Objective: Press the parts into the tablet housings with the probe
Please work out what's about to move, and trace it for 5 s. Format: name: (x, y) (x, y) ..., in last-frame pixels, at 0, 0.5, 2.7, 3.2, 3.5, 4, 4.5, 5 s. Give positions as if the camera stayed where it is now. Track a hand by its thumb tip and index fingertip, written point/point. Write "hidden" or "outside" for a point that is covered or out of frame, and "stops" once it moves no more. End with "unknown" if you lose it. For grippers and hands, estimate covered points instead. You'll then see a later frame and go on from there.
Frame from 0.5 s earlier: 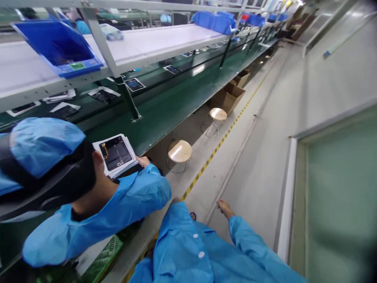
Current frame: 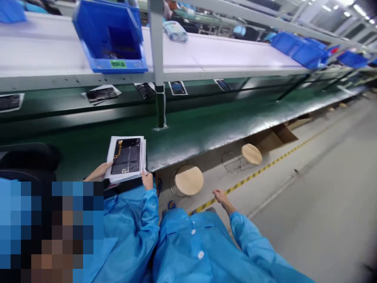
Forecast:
black tablet housing on white sheet: (126, 156) (126, 156) (126, 156) (135, 146) (171, 142) (182, 143) stops
thin black probe: hidden hidden hidden hidden hidden (181, 156) (181, 154) (189, 145)
right hand: (211, 190)/(212, 191) (184, 142)/(186, 143) (151, 150)/(154, 150) (155, 148)/(158, 147) (184, 143)/(183, 143) (197, 137)/(196, 139) (187, 151)/(186, 149) (189, 145)/(189, 148)

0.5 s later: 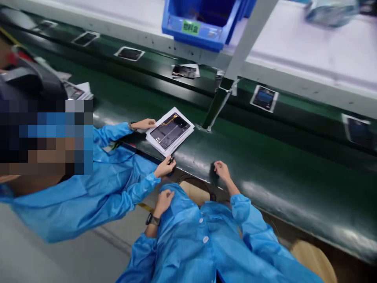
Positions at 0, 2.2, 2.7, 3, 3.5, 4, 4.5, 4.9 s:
black tablet housing on white sheet: (170, 131) (170, 131) (172, 129) (202, 149) (212, 159) stops
thin black probe: hidden hidden hidden hidden (196, 172) (197, 172) (213, 171) hidden
right hand: (212, 162)/(213, 164) (173, 143)/(175, 145) (176, 145)/(181, 145) (209, 164)/(209, 162) (232, 170)/(230, 169) (205, 174)/(206, 171) (213, 171)/(211, 173) (202, 175)/(198, 180)

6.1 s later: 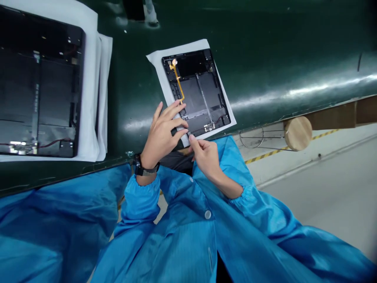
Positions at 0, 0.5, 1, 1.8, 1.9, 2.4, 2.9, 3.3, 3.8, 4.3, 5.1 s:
thin black probe: hidden hidden hidden hidden hidden hidden hidden hidden (220, 144) (226, 149) (211, 152)
left hand: (185, 129)/(188, 130) (184, 129)/(188, 130) (183, 128)/(188, 130) (183, 127)/(189, 130) (183, 128)/(189, 130) (183, 127)/(188, 130) (183, 128)/(188, 130) (186, 128)/(189, 130) (191, 126)/(191, 124) (182, 129)/(176, 125) (176, 111)/(175, 114)
right hand: (190, 135)/(189, 153) (188, 136)/(188, 156) (189, 135)/(188, 155) (191, 136)/(191, 155) (190, 136)/(191, 155) (188, 137)/(190, 156) (187, 136)/(191, 155) (213, 135)/(209, 151) (222, 145)/(221, 159) (222, 148)/(221, 159) (208, 154)/(208, 163)

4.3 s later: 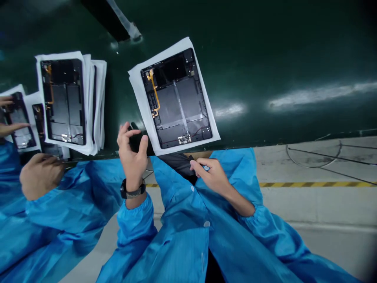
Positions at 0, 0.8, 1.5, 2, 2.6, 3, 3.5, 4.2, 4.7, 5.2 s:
black tablet housing on white sheet: (64, 101) (64, 101) (64, 101) (64, 101) (64, 101) (40, 106) (2, 116) (121, 90) (170, 102) (176, 104)
thin black probe: (200, 164) (183, 163) (158, 172) (152, 173) (145, 172) (146, 171) hidden hidden (212, 122) (195, 141)
left hand: (147, 137)/(142, 133) (143, 121)/(141, 124) unknown
right hand: (191, 162)/(193, 173) (175, 165)/(182, 173) (156, 174)/(166, 181) (149, 175)/(161, 182) (141, 175)/(154, 180) (142, 175)/(156, 179) (112, 175)/(123, 175) (145, 118)/(163, 120) (194, 119)/(201, 115) unknown

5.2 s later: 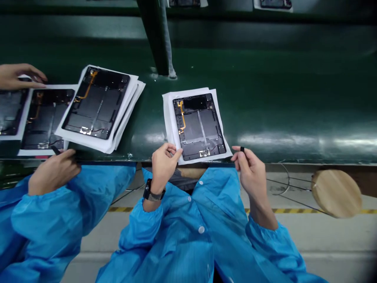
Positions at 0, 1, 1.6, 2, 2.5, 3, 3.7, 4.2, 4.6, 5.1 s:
thin black probe: (214, 155) (187, 179) (185, 160) (183, 158) (184, 159) (189, 161) (209, 153) (198, 147) stops
left hand: (181, 149)/(176, 150) (181, 151)/(178, 155) (180, 151)/(178, 155) (180, 151)/(178, 156) (180, 152)/(178, 156) (179, 152)/(177, 153) (192, 170)/(191, 157) (191, 176)/(193, 163) (190, 177)/(192, 167) (178, 162)/(177, 152)

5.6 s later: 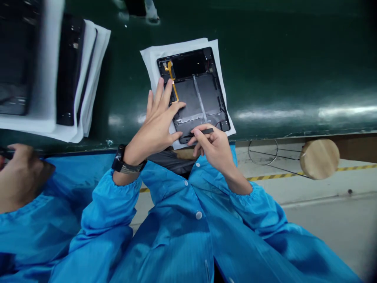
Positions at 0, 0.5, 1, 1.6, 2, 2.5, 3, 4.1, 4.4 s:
thin black probe: (203, 132) (202, 133) (205, 132) (202, 133) (202, 133) (206, 132) (204, 133) (215, 131) (215, 133)
left hand: (194, 130)/(186, 109) (188, 136)/(185, 109) (184, 137)/(184, 107) stops
right hand: (194, 128)/(195, 133) (193, 129)/(193, 134) (194, 129)/(194, 134) (194, 129)/(193, 134) (193, 129)/(193, 134) (195, 128)/(195, 133) (194, 129)/(193, 134) (205, 127)/(202, 133) (208, 129)/(204, 133)

